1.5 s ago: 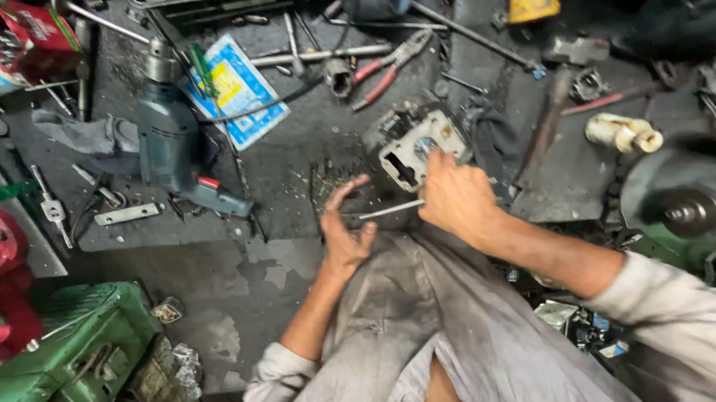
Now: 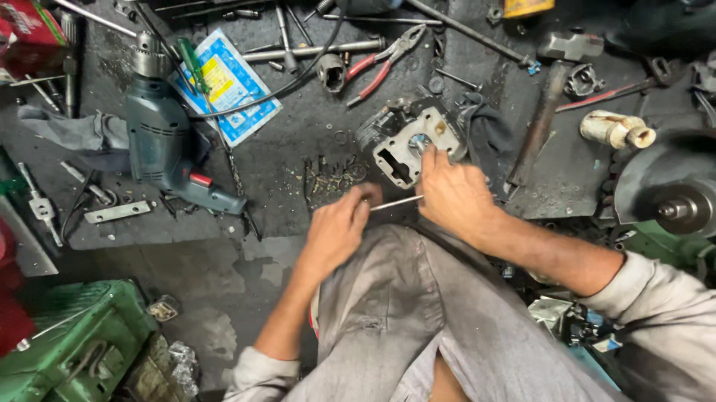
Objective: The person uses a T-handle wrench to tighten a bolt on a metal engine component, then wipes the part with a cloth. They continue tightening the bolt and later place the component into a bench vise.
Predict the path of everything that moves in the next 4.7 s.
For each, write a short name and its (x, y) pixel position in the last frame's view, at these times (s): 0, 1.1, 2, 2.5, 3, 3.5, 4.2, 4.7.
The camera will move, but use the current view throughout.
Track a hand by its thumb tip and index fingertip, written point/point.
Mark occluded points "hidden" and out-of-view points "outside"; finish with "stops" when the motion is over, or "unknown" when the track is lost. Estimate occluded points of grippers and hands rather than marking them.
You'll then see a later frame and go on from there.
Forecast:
steel T-handle wrench: (431, 192) (458, 187) (416, 165) (449, 189) (438, 193) (419, 185) (446, 193) (414, 196)
left hand: (365, 200)/(369, 190) (488, 145)/(469, 137) (408, 156)/(404, 121) (547, 138)/(550, 109) (398, 217)/(388, 224) (398, 192)/(397, 151) (477, 148)/(457, 132) (362, 209)/(347, 169)
right hand: (426, 185)/(437, 162) (514, 177)/(507, 155) (420, 179)/(422, 141) (447, 170)/(437, 165) (440, 205)/(443, 176) (425, 200)/(434, 149) (482, 181)/(476, 162) (417, 190)/(428, 168)

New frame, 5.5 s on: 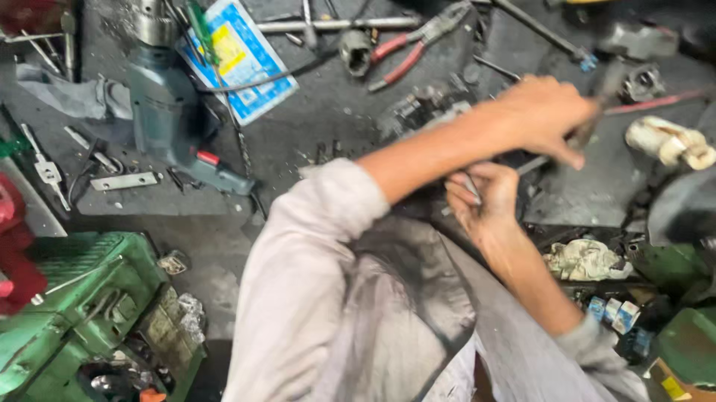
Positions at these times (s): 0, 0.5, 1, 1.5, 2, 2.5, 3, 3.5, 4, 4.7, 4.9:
steel T-handle wrench: (478, 192) (470, 204) (445, 196) (477, 193) (468, 205) (440, 195) (475, 190) (468, 209) (437, 200) (471, 196) (470, 205)
left hand: (572, 165)/(579, 129) (433, 228)/(415, 225) (389, 200)/(394, 165) (566, 162)/(568, 140) (440, 228)/(425, 229) (385, 197)/(382, 154) (562, 172)/(572, 144) (437, 231)/(425, 220) (385, 201)/(377, 153) (529, 149)/(508, 127) (461, 213)/(441, 200)
right hand: (472, 161)/(465, 162) (481, 226)/(485, 179) (456, 209)/(464, 156) (465, 158)/(462, 164) (480, 222)/(482, 178) (461, 213)/(471, 157) (469, 159)/(458, 160) (485, 224)/(484, 182) (446, 209)/(460, 154) (514, 195)/(502, 169) (540, 208)/(580, 167)

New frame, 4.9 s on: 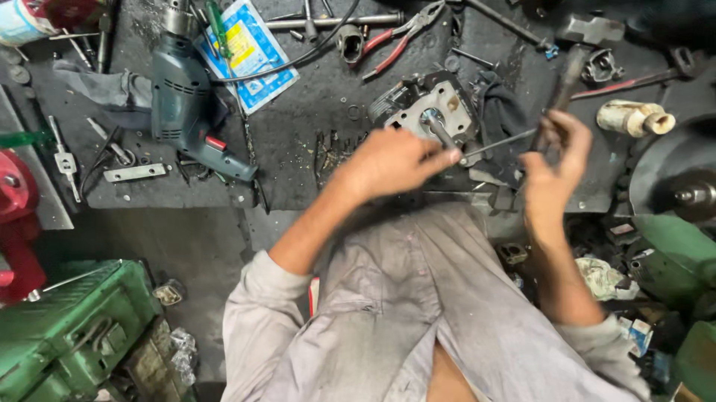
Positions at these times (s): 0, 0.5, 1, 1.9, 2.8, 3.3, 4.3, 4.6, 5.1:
steel T-handle wrench: (461, 155) (425, 167) (460, 161) (427, 163) (460, 157) (447, 157) (457, 166) (454, 160) (420, 164)
left hand: (453, 158)/(436, 158) (371, 176)/(360, 138) (551, 85)/(563, 73) (376, 172)/(375, 188) (531, 128)/(524, 102) (417, 182)/(404, 189) (526, 138)/(510, 145) (477, 102)/(454, 97) (372, 173)/(380, 175)
right hand: (524, 152)/(554, 111) (431, 159)/(440, 123) (454, 147)/(447, 146) (436, 170)/(446, 136) (450, 128)/(443, 132) (459, 179)/(444, 136) (447, 134)/(447, 141) (504, 142)/(514, 116) (426, 153)/(435, 130)

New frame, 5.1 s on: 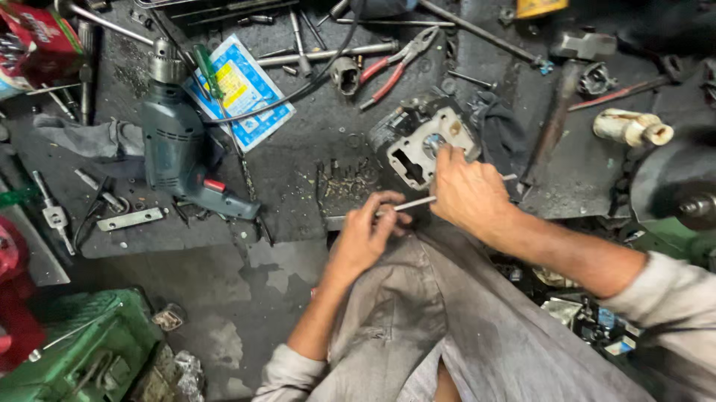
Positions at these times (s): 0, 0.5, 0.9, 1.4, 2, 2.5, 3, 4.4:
steel T-handle wrench: (439, 194) (477, 176) (466, 186) (447, 196) (471, 167) (467, 187) (437, 191) (459, 190)
left hand: (392, 208)/(398, 208) (491, 147)/(499, 89) (545, 149)/(546, 119) (411, 228)/(402, 244) (477, 119)/(461, 50) (536, 118)/(523, 73) (378, 201)/(388, 203) (422, 216)/(411, 227)
right hand: (442, 181)/(450, 158) (456, 176)/(452, 169) (467, 164)/(454, 163) (456, 204)/(453, 159) (440, 176)/(441, 160) (484, 174)/(466, 154) (444, 199)/(449, 158) (474, 207)/(465, 164)

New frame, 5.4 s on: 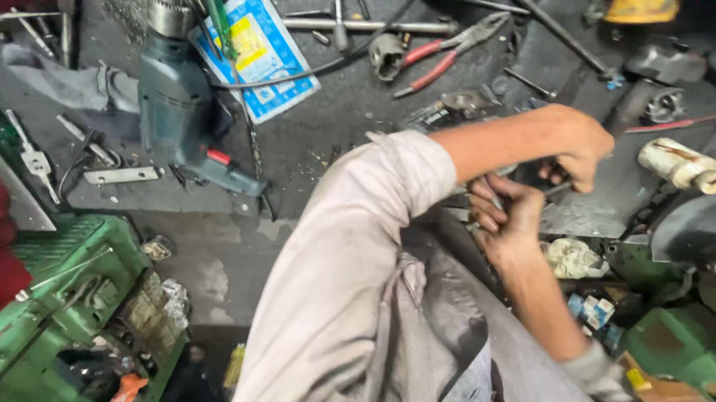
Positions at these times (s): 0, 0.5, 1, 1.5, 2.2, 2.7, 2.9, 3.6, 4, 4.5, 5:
steel T-handle wrench: (500, 203) (501, 223) (461, 215) (494, 209) (518, 257) (599, 179) (600, 135) (604, 125) stops
dark grey cloth: (533, 138) (533, 138) (533, 138) (533, 138) (533, 138) (533, 138) (533, 138) (553, 125) (549, 197) (511, 171) (508, 154)
left hand: (579, 187)/(562, 176) (488, 229)/(464, 224) (409, 219)/(406, 191) (596, 175)/(615, 142) (434, 214)/(459, 160) (431, 216)/(439, 166) stops
right hand: (494, 176)/(492, 181) (546, 234)/(593, 191) (459, 218)/(485, 165) (486, 190)/(470, 186) (513, 283)/(513, 249) (594, 196)/(587, 193) (602, 154)/(590, 144) (584, 169)/(592, 164) (542, 236)/(587, 213) (521, 206)/(514, 182) (544, 181)/(543, 150)

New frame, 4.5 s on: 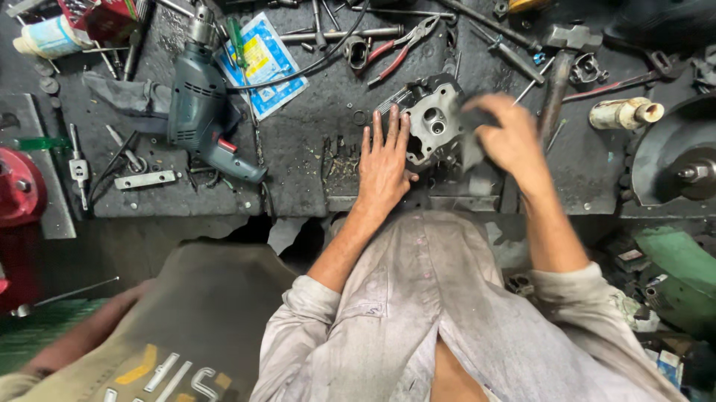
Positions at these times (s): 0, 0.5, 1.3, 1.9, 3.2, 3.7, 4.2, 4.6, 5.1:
steel T-handle wrench: (530, 74) (530, 74) (530, 74) (532, 72) (434, 193) (472, 173) (481, 278) (512, 195) (409, 148)
dark grey cloth: (478, 140) (473, 129) (423, 125) (531, 190) (445, 147) (458, 124) (449, 205) (447, 160) (480, 127)
left hand: (414, 179)/(404, 114) (414, 180)/(403, 114) (411, 178)/(408, 113) (506, 95)/(528, 52) (444, 200)/(441, 194) (496, 182)/(472, 127) (480, 279)/(496, 244) (523, 183)/(500, 156) (413, 113)/(390, 133)
right hand: (477, 128)/(464, 105) (490, 103)/(482, 81) (426, 136)/(425, 119) (571, 192)/(579, 165) (484, 188)/(488, 136) (472, 154)/(480, 136) (451, 248)/(433, 234) (444, 162)/(449, 163) (525, 117)/(522, 110)

